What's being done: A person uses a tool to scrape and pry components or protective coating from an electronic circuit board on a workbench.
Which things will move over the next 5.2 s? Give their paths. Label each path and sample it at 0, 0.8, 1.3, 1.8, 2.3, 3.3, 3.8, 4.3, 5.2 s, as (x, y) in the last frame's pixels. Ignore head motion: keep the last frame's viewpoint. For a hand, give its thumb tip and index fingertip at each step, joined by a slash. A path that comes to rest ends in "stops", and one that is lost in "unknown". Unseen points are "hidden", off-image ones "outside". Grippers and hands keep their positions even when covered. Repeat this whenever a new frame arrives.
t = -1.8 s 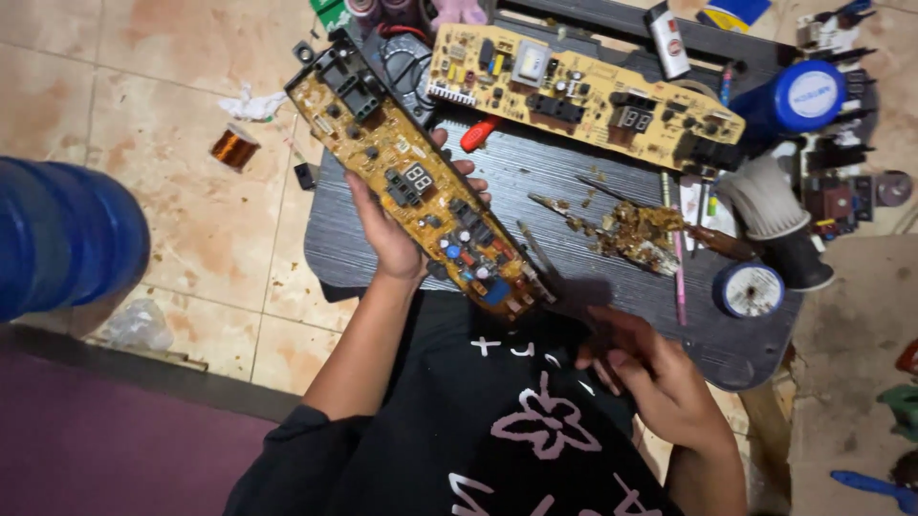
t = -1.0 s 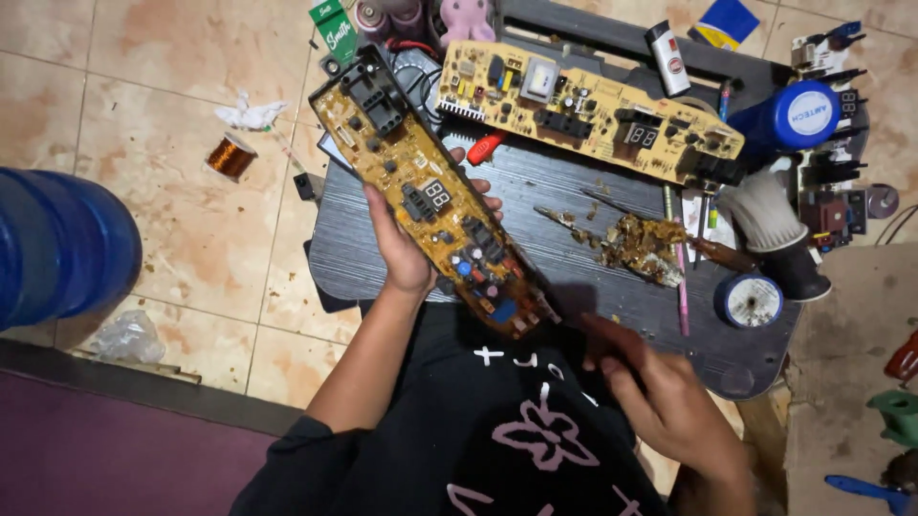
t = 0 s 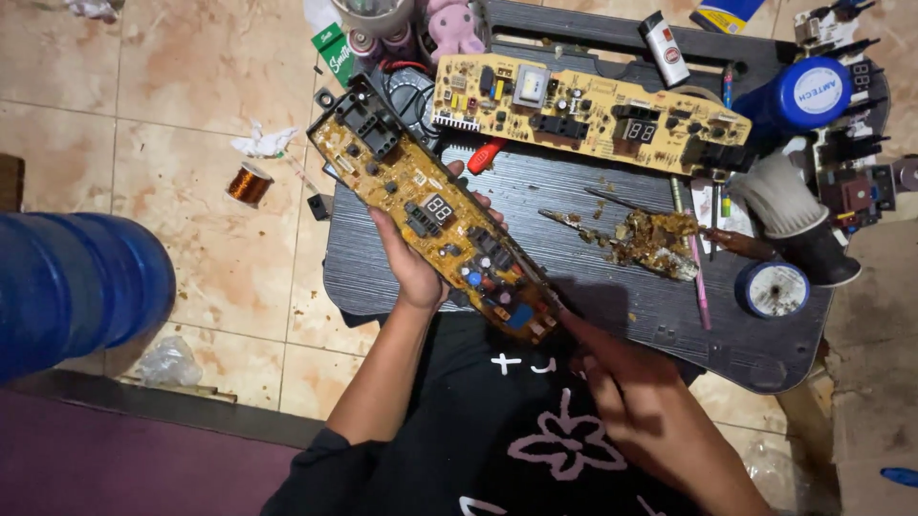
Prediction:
right hand: (602, 400)/(563, 313) (596, 381)/(564, 312) (603, 360)/(575, 307) (603, 364)/(579, 319) (612, 396)/(590, 328) (607, 377)/(575, 320) (606, 386)/(567, 315) (593, 367)/(573, 316) (607, 348)/(570, 308)

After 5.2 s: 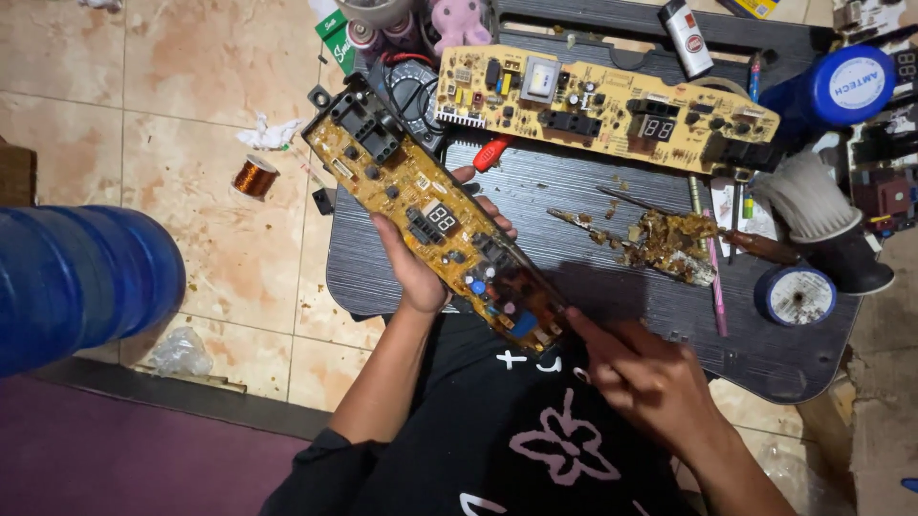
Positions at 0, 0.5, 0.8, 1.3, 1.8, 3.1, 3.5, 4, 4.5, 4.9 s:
amber circuit board in black casing: (435, 216) (433, 216) (433, 220) (445, 224) (472, 218) (465, 233) (463, 232) (456, 228) (454, 226) (477, 230)
long screwdriver with dark handle: (568, 311) (560, 303) (553, 295) (549, 292) (567, 312) (563, 335) (556, 324) (550, 312) (540, 301) (554, 275)
left hand: (374, 218)/(471, 176) (375, 218)/(472, 172) (378, 219)/(437, 171) (383, 225)/(457, 177) (402, 234)/(438, 223) (439, 233)/(462, 229) (436, 232)/(462, 227) (425, 235)/(455, 240) (411, 227)/(458, 211) (424, 214)/(460, 206)
right hand: (617, 357)/(579, 317) (593, 353)/(571, 307) (580, 339)/(560, 293) (583, 336)/(562, 292) (605, 361)/(575, 309) (591, 381)/(558, 326) (582, 378)/(550, 319) (582, 347)/(550, 313) (558, 337)/(540, 305) (562, 317)/(553, 281)

